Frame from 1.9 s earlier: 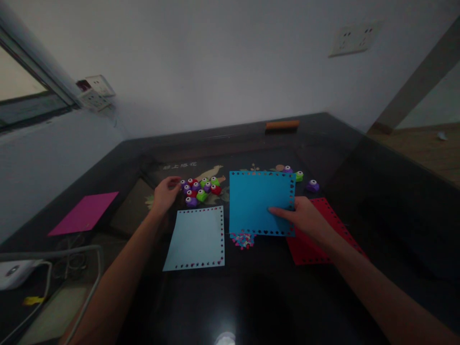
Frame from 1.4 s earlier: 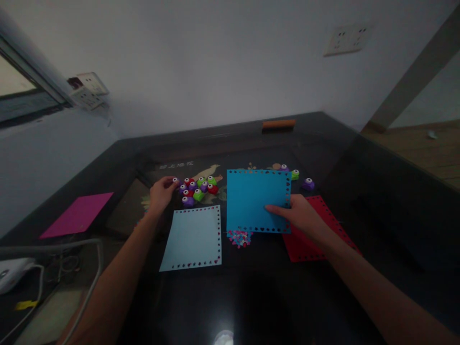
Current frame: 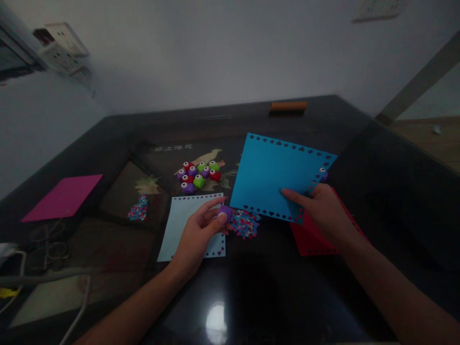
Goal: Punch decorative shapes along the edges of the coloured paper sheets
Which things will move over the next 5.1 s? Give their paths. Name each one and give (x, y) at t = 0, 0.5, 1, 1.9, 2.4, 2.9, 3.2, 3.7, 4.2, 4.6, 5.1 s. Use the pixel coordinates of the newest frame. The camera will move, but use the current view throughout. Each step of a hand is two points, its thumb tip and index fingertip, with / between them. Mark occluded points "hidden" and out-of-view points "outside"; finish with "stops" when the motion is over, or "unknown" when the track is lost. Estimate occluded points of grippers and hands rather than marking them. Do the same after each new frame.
blue paper sheet with punched edges: (275, 179) (279, 177) (279, 177) (271, 184) (268, 187) stops
purple craft punch: (225, 215) (231, 221) (231, 222) (229, 220) stops
left hand: (228, 214)/(227, 202) (237, 228)/(232, 215) (237, 228)/(233, 214) (237, 225)/(232, 215) (233, 221)/(231, 217) stops
right hand: (281, 191)/(282, 190) (281, 195)/(286, 196) (281, 195)/(282, 191) (276, 202)/(276, 196) (274, 203)/(274, 200) (274, 204)/(275, 202) (274, 204)/(275, 203) (272, 204)/(274, 202) (272, 203)/(273, 200) stops

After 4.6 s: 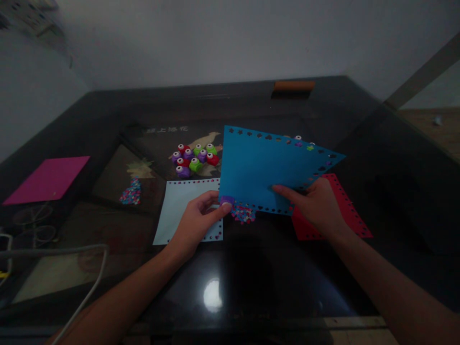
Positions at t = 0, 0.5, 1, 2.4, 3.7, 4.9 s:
blue paper sheet with punched edges: (268, 171) (268, 170) (267, 171) (266, 172) (267, 171) (283, 181)
purple craft punch: (227, 203) (227, 203) (227, 203) (227, 203) (226, 204) (239, 209)
left hand: (233, 203)/(231, 200) (232, 203)/(230, 200) (232, 203)/(230, 200) (232, 203)/(230, 200) (231, 204)/(230, 201) (245, 214)/(241, 203)
right hand: (273, 187)/(273, 181) (273, 188)/(272, 182) (273, 188)/(272, 181) (273, 188)/(272, 181) (271, 190)/(270, 182) (287, 198)/(290, 202)

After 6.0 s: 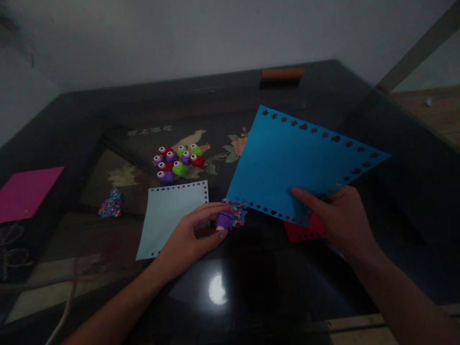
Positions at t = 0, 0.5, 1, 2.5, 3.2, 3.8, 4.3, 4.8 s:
blue paper sheet with punched edges: (293, 166) (296, 163) (297, 163) (320, 196) (321, 204) (340, 199) (337, 198) (336, 198)
purple craft punch: (224, 221) (222, 221) (221, 223) (210, 199) (277, 140) (279, 139) (281, 138) (285, 137)
left hand: (227, 231)/(234, 210) (226, 229)/(231, 204) (227, 230)/(232, 213) (218, 206)/(217, 189) (283, 145)/(282, 137) unknown
right hand: (291, 190)/(290, 187) (294, 190)/(293, 187) (294, 189)/(295, 189) (343, 186)/(334, 177) (343, 193)/(331, 181) (363, 187)/(353, 178) stops

